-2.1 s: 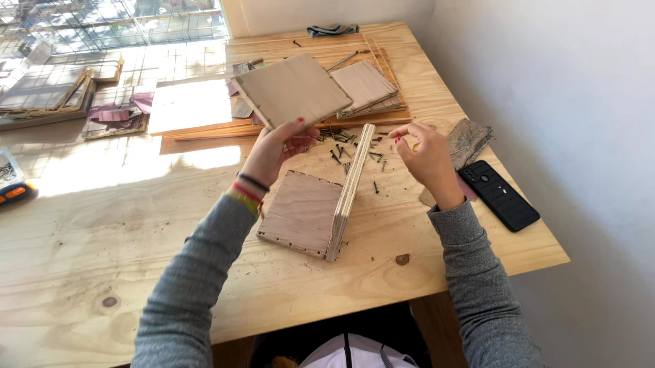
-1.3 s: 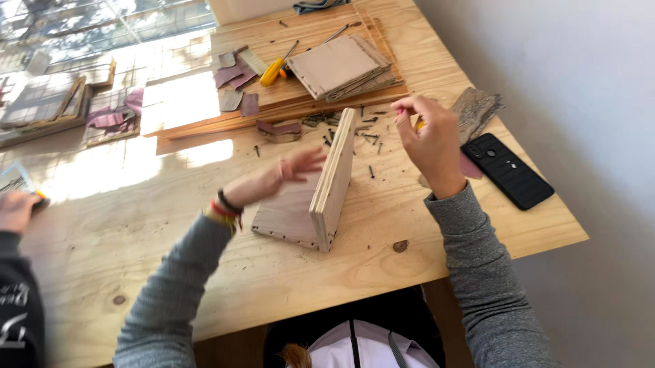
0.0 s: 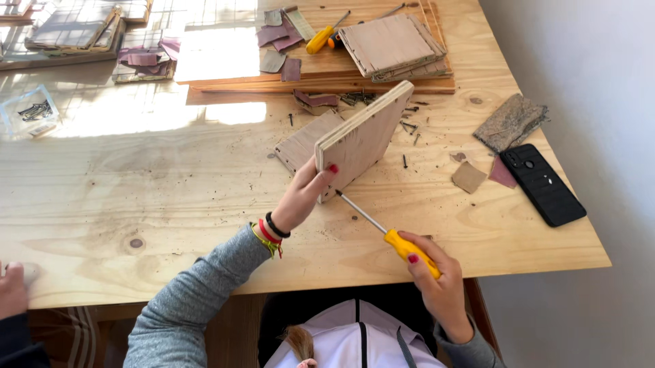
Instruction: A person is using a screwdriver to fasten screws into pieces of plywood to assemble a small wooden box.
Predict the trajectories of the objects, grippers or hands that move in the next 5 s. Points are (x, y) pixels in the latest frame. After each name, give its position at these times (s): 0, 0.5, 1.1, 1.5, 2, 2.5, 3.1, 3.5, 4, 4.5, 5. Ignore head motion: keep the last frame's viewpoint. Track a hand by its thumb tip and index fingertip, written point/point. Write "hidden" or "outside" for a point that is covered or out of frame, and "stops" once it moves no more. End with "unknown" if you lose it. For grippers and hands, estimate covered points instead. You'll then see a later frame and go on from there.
yellow-handled screwdriver: (395, 239) (398, 239) (402, 235) (410, 232) (409, 235) (405, 238) (408, 236) (407, 238) (404, 241) (408, 241) (410, 236)
left hand: (334, 170)/(343, 152) (341, 168)/(350, 147) (349, 172)/(353, 146) (349, 173)/(356, 151) (353, 169)/(357, 145) (354, 168)/(357, 143) (353, 169)/(353, 146) stops
right hand: (412, 254)/(400, 237) (417, 253)/(404, 238) (427, 243)/(408, 235) (437, 249)/(410, 245) (408, 246)/(407, 224) (414, 236)/(391, 235) (411, 244)/(401, 227) (418, 237)/(396, 223) (412, 230)/(402, 244) (416, 249)/(407, 222) (406, 250)/(411, 222)

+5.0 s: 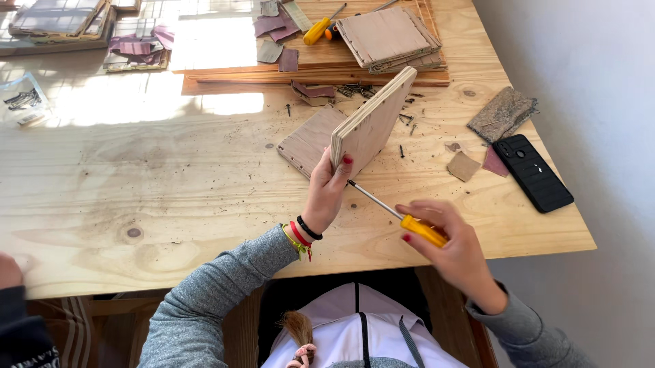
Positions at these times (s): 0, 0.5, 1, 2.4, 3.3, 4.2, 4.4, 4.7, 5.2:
L-shaped plywood box assembly: (358, 127) (357, 126) (366, 136) (348, 143) (347, 141) (352, 143) (352, 142) (353, 143) (346, 139)
yellow-handled screwdriver: (407, 222) (393, 207) (413, 221) (473, 188) (385, 168) (377, 186) (383, 178) (427, 140) (425, 198)
left hand: (348, 157)/(348, 138) (347, 155)/(349, 139) (343, 135)/(358, 72) (347, 94)/(364, 146) (343, 95)/(364, 144) (350, 101)/(369, 148) (349, 101)/(370, 148) (348, 102)/(369, 148) (342, 96)/(356, 147)
right hand: (403, 235)/(408, 208) (416, 223)/(400, 204) (433, 225)/(406, 201) (449, 189)/(452, 196) (364, 178)/(365, 179) (364, 191)/(368, 194) (366, 181)/(366, 187) (414, 139)/(417, 145) (430, 206)/(430, 193)

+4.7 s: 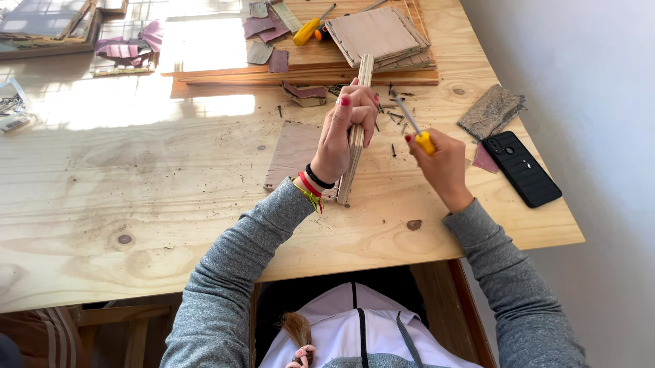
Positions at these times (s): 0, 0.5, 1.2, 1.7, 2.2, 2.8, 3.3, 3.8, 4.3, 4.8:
yellow-handled screwdriver: (422, 137) (421, 195) (393, 223) (413, 207) (370, 181) (368, 178) (427, 146) (398, 240) (388, 234) (388, 233)
small dark screw: hidden hidden (339, 188) (341, 190) (343, 193) (346, 194) (397, 162) (375, 136) stops
left hand: (343, 100)/(365, 146) (336, 94)/(351, 145) (335, 92)/(348, 145) (318, 118)/(326, 125) (327, 186)/(326, 185) (327, 203)/(330, 189) (356, 207)/(336, 169) (349, 185)/(327, 182) stops
right hand: (409, 137)/(412, 142) (426, 202)/(426, 190) (400, 230)/(398, 220) (412, 222)/(407, 214) (341, 196)/(357, 198) (341, 199)/(356, 196) (402, 158)/(412, 159) (407, 246)/(402, 231) (395, 242)/(391, 231) (395, 240)/(391, 230)

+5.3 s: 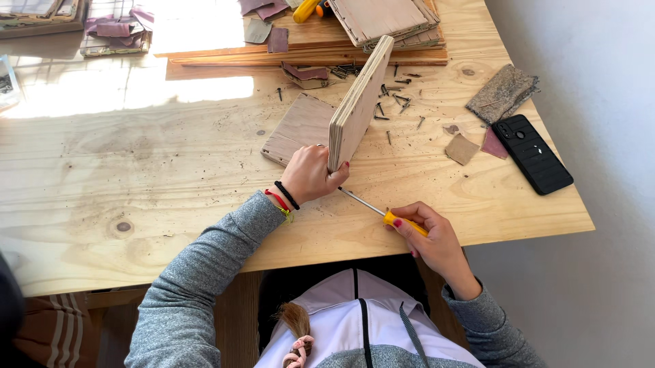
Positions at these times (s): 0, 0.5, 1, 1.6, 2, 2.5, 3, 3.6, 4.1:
L-shaped plywood box assembly: (349, 112) (339, 98) (336, 94) (347, 108) (351, 109) (349, 107) (335, 90) stops
yellow-handled screwdriver: (390, 218) (392, 208) (391, 205) (432, 211) (396, 225) (429, 191) (424, 223) (395, 201) (401, 195)
left hand: (349, 169)/(327, 170) (347, 150)/(327, 162) (342, 144)/(323, 157) (346, 159)/(319, 167) (349, 160)/(323, 165) (349, 159)/(317, 167) (337, 136)/(314, 156) stops
right hand: (397, 221)/(394, 213) (416, 204)/(415, 188) (409, 225)/(427, 230) (440, 168)/(450, 144) (356, 184)/(343, 184) (451, 137)/(449, 135) (441, 224)/(442, 216) (406, 216)/(420, 205) (413, 209)/(427, 199)

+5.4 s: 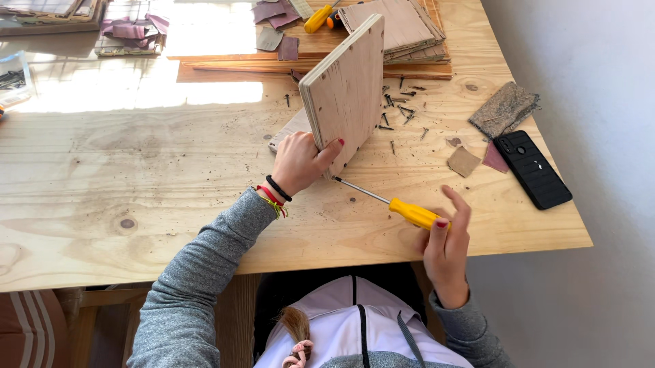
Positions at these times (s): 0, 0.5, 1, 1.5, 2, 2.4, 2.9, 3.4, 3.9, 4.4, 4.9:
yellow-handled screwdriver: (396, 205) (396, 208) (398, 206) (397, 207) (400, 204) (400, 207) (399, 209) (402, 208) (450, 199) (415, 210) (414, 186)
right hand: (451, 221)/(447, 190) (413, 228)/(426, 228) (421, 227)/(423, 220) (424, 209)/(422, 202) (461, 210)/(442, 198) (420, 225)/(423, 216) (428, 211)/(416, 208) (447, 214)/(451, 202) (430, 193)/(435, 175) (340, 181)/(347, 181) (350, 188)/(354, 192)

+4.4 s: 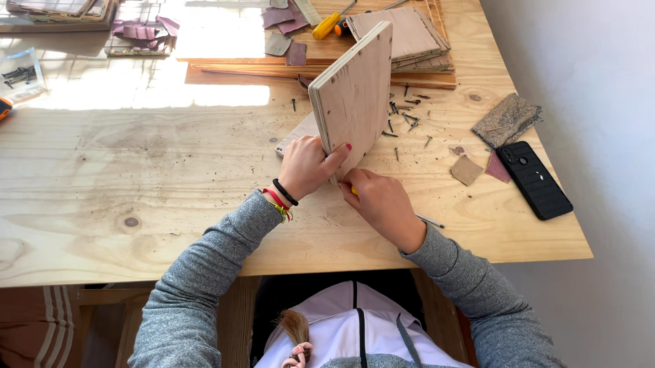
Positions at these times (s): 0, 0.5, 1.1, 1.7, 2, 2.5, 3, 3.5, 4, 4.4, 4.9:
L-shaped plywood box assembly: (351, 104) (354, 106) (355, 108) (354, 105) (350, 105) (349, 107) (346, 106) (344, 103) (359, 117) (361, 121) (357, 118)
yellow-handled screwdriver: (418, 216) (417, 192) (368, 192) (417, 194) (462, 186) (455, 167) (429, 196) (409, 205) (405, 211) (403, 211) (409, 208)
left hand: (352, 148)/(320, 166) (353, 151)/(325, 170) (354, 152)/(320, 168) (351, 151)/(322, 168) (349, 148)/(321, 165) (344, 151)/(321, 169) (342, 149)/(314, 166) (341, 146)/(314, 166) (347, 158)/(316, 173) (352, 161)/(321, 177) (351, 163)/(322, 175)
right hand: (343, 185)/(351, 185) (354, 192)/(358, 195) (343, 195)/(352, 181) (354, 194)/(354, 199) (395, 150)/(397, 153) (461, 143)/(473, 127) (449, 215)/(454, 197) (431, 220)/(432, 205) (441, 213)/(423, 213) (429, 223)/(424, 213) (427, 231)/(424, 204)

